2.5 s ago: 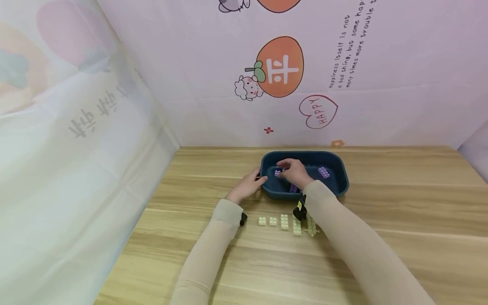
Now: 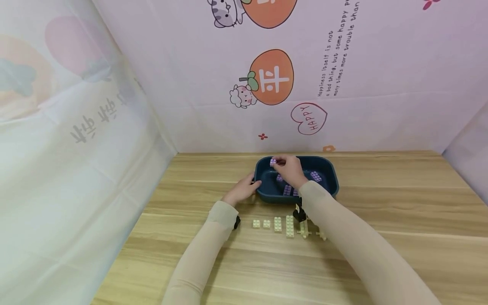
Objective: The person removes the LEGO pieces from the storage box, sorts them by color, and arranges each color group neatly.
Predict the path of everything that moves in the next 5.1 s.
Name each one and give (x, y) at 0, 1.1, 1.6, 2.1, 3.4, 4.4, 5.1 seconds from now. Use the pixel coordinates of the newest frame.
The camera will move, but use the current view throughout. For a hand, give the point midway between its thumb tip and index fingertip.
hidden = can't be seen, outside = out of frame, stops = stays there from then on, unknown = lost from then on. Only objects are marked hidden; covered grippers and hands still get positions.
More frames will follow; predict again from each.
small square purple LEGO brick: (273, 162) (272, 190) (267, 221) (260, 236) (256, 245) stops
right hand: (276, 162) (276, 191) (271, 220) (263, 236) (258, 246) (267, 223) (282, 181)

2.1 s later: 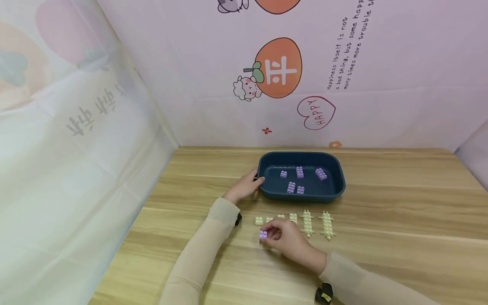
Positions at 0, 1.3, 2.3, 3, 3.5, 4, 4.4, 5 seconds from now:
small square purple LEGO brick: (263, 235) (259, 243) stops
right hand: (267, 236) (261, 246) (271, 223) (288, 180) (288, 165) (287, 159) (288, 159) (289, 166)

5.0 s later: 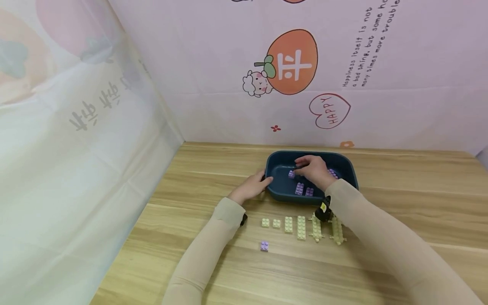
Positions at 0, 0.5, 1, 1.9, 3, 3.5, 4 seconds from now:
small square purple LEGO brick: (292, 174) (292, 174) (292, 173) (292, 173) (295, 163) (295, 161) (300, 163)

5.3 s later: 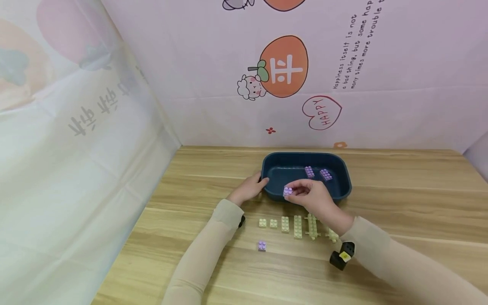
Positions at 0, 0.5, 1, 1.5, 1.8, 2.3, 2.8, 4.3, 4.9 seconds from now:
small square purple LEGO brick: (287, 191) (282, 216) (280, 240) (276, 244) stops
right hand: (291, 194) (286, 217) (283, 242) (279, 248) (278, 248) (277, 248) (276, 248) (295, 185) (300, 179)

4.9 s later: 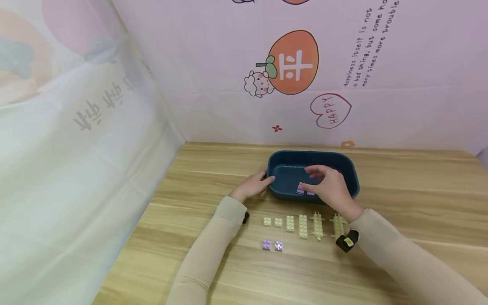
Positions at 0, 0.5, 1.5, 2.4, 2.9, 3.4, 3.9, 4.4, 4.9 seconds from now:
long purple LEGO brick: (300, 188) (300, 188) (301, 187) (304, 181) (305, 177) (309, 173) (312, 175) (312, 192) (311, 212)
right hand: (308, 178) (305, 181) (306, 187) (308, 181) (309, 176) (312, 172) (315, 173) (315, 191) (315, 212)

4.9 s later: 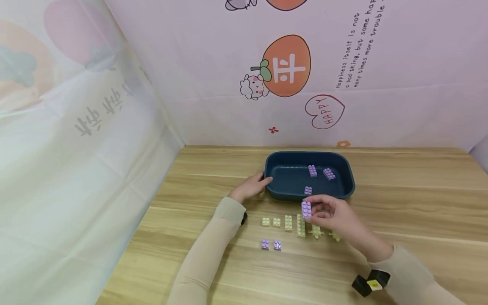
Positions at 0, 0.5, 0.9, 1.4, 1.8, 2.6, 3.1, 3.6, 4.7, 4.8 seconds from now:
long purple LEGO brick: (307, 210) (302, 229) (297, 242) (292, 248) (292, 252) stops
right hand: (310, 210) (306, 231) (301, 243) (296, 251) (295, 253) (294, 254) (296, 246) (306, 220) (318, 179) (317, 179)

